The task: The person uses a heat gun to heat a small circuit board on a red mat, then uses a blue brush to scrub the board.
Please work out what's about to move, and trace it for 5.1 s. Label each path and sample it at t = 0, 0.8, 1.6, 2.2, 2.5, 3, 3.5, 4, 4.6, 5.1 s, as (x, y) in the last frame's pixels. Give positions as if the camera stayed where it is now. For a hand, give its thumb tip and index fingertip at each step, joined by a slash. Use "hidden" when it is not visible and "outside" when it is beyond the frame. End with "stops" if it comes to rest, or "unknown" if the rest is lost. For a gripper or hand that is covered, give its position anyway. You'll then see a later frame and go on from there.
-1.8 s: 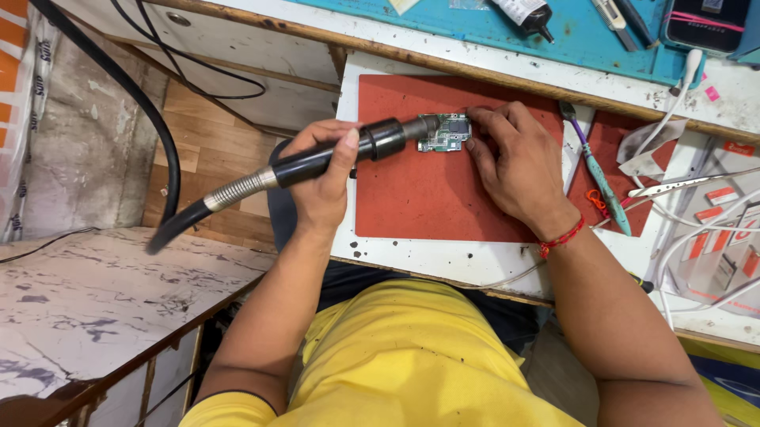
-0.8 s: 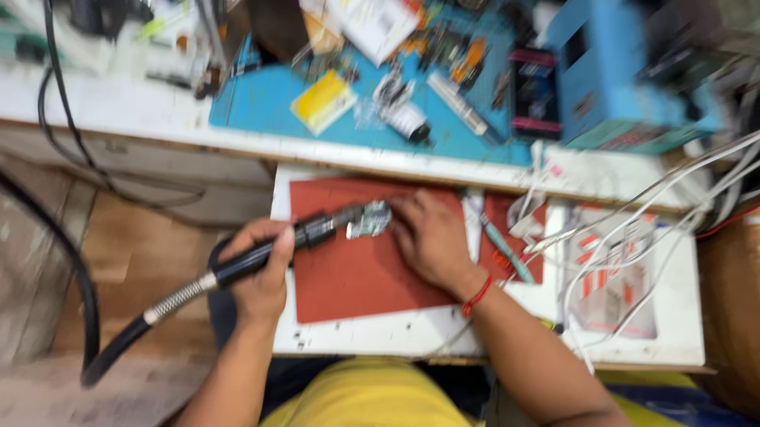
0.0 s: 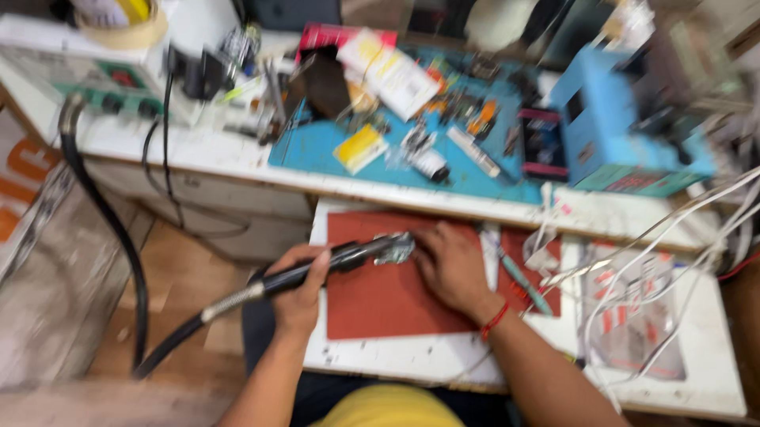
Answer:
black heat gun with hose: (315, 268) (317, 293) (314, 270) (316, 274) (319, 281) (312, 278) (303, 277) (300, 288) (243, 323) (230, 360)
left hand: (328, 260)/(328, 260) (329, 275)/(326, 278) (331, 254)/(329, 258) (327, 260)/(328, 264) (329, 263)/(330, 266) (323, 264)/(324, 269) (315, 264)/(312, 263) (310, 269)/(309, 274) outside outside
right hand: (416, 253)/(414, 232) (408, 264)/(405, 245) (415, 249)/(413, 229) (416, 253)/(412, 232) (416, 254)/(413, 232) (418, 254)/(414, 232) (411, 258)/(408, 234) (395, 258)/(389, 238) (397, 278)/(397, 268) outside

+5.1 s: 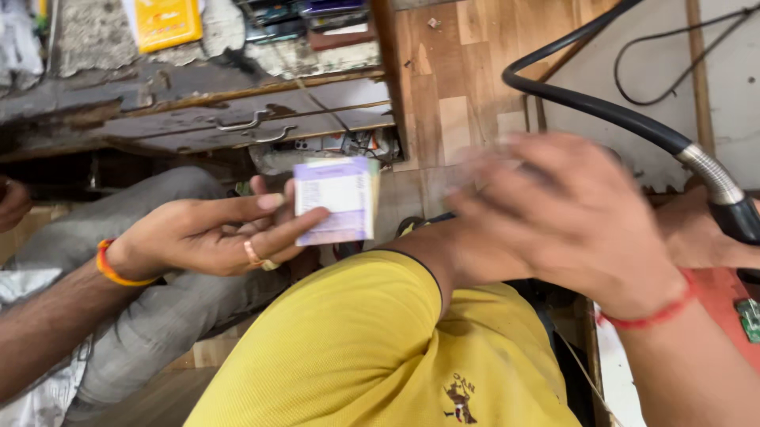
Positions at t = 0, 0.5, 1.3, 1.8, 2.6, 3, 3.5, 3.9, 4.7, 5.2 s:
black heat gun with hose: (748, 231) outside outside outside outside outside outside outside outside outside
folded purple banknotes: (335, 200) (545, 174) hidden hidden hidden hidden hidden hidden hidden hidden
left hand: (267, 203)/(303, 197) (630, 219)/(634, 210) outside outside outside outside outside outside outside outside
right hand: (511, 226)/(476, 194) (640, 221)/(657, 220) outside outside outside outside outside stops

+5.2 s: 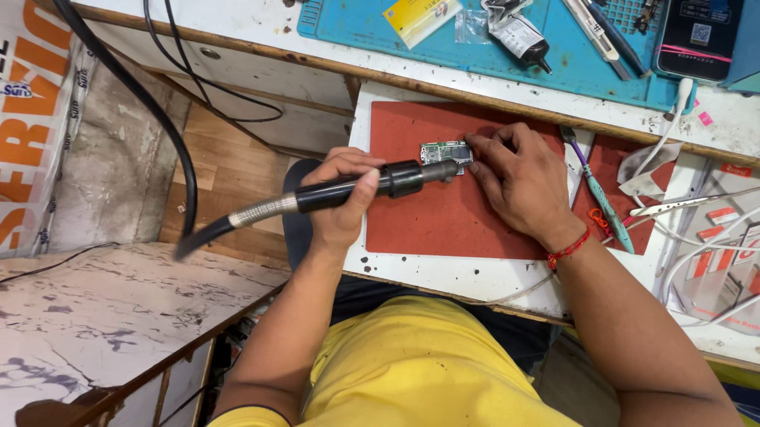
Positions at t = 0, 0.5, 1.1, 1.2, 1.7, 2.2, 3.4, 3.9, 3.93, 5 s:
black heat gun with hose: (356, 187) (346, 183) (348, 185) (347, 185) (335, 188) (342, 193) (349, 199) (348, 191) (347, 189) (352, 200)
left hand: (367, 168)/(363, 171) (365, 166)/(361, 169) (362, 172)/(359, 175) (362, 173)/(359, 175) (355, 173)/(354, 177) (361, 180)/(359, 182) (370, 188)/(363, 185) stops

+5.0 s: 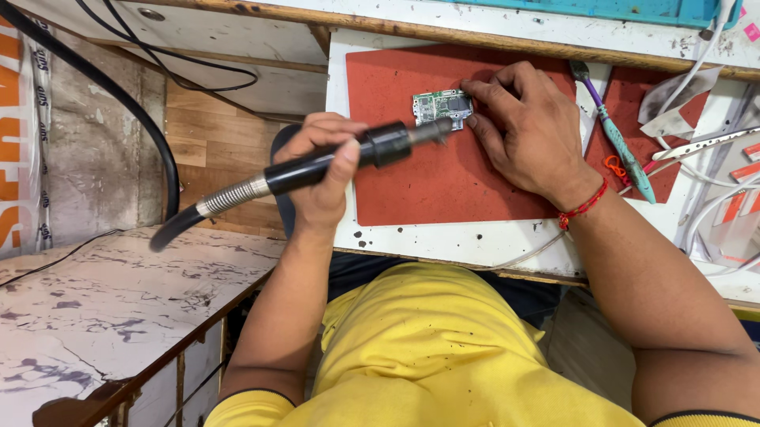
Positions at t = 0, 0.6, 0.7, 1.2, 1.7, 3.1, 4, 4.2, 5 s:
black heat gun with hose: (335, 159) (337, 157) (334, 157) (325, 147) (337, 153) outside outside stops
small green circuit board: (443, 109) (443, 109) (443, 109) (443, 109) (443, 109) (443, 109) (443, 109) (449, 121) (449, 136)
blue and purple toothbrush: (614, 135) (614, 135) (614, 135) (614, 135) (614, 135) (614, 135) (614, 135) (652, 150) (496, 187)
left hand: (353, 143)/(349, 140) (353, 140)/(348, 137) (355, 142)/(349, 138) (349, 140)/(346, 137) (357, 145)/(350, 141) outside (420, 105)/(406, 83) (453, 149)/(443, 98) (443, 171)/(426, 129)
right hand: (472, 120)/(467, 87) (471, 119)/(465, 86) (471, 119)/(466, 86) (471, 120)/(465, 87) (472, 120)/(467, 87) (461, 140)/(486, 75) (643, 147)/(672, 130) (652, 153)/(672, 149) (521, 217)/(494, 168)

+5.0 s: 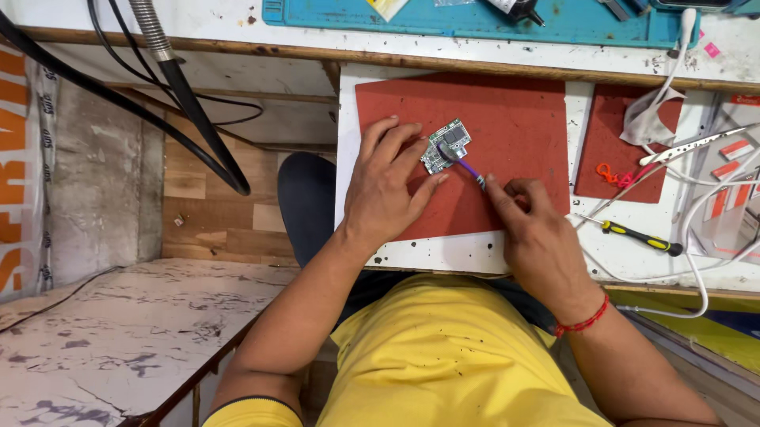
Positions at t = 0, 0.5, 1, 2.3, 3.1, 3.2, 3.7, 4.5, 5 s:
small green circuit board: (446, 146) (444, 143) (439, 135) (438, 143) (439, 142) (442, 141) (446, 131) (441, 141) (426, 155)
blue and purple toothbrush: (493, 191) (493, 200) (475, 185) (481, 167) (497, 158) (475, 192) (471, 190) (496, 158) (491, 152)
left hand: (444, 179)/(425, 141) (438, 176)/(420, 140) (432, 168)/(414, 133) (434, 175)/(416, 130) (433, 173)/(416, 127) (434, 172)/(416, 128) (435, 165)/(423, 120) (436, 174)/(420, 131) (426, 184)/(406, 138)
right hand: (518, 218)/(491, 174) (505, 226)/(482, 187) (502, 201)/(474, 157) (505, 190)/(476, 149) (506, 195)/(473, 162) (507, 196)/(477, 160) (501, 203)/(468, 159) (508, 199)/(480, 157) (505, 183)/(470, 152)

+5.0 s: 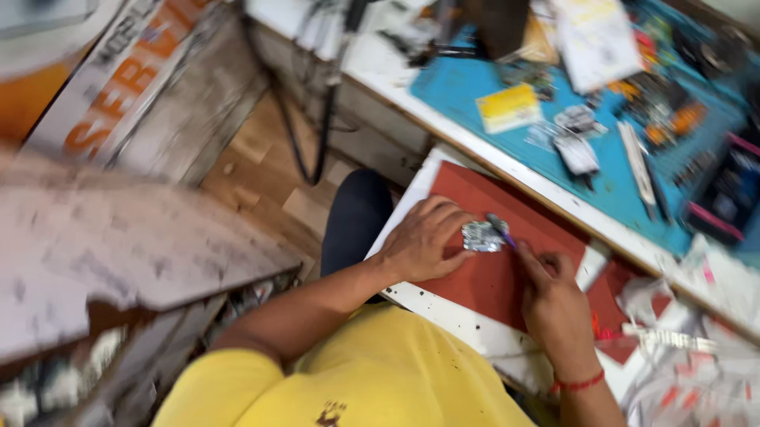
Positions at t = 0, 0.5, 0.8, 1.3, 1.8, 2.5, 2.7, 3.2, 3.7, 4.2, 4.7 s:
small green circuit board: (483, 236) (491, 248) (500, 246) (535, 243) (526, 232) (523, 221) stops
blue and purple toothbrush: (526, 260) (516, 280) (518, 274) (529, 270) (543, 265) (541, 264) (546, 259) (539, 263) (515, 267) (524, 276) (547, 250)
left hand: (471, 256)/(476, 217) (474, 265)/(485, 233) (483, 260)/(492, 230) (524, 263)/(535, 231) (508, 249)/(517, 219) (501, 236)/(509, 206) (501, 239)/(508, 209) (501, 239)/(510, 208) (496, 240)/(505, 206) stops
right hand: (526, 288)/(513, 251) (521, 287)/(519, 266) (526, 282)/(524, 259) (505, 251)/(499, 225) (531, 267)/(520, 232) (546, 283)/(540, 245) (541, 288)/(537, 247) (543, 290)/(537, 249) (536, 288)/(528, 245) (532, 294)/(526, 253) (536, 280)/(531, 240)

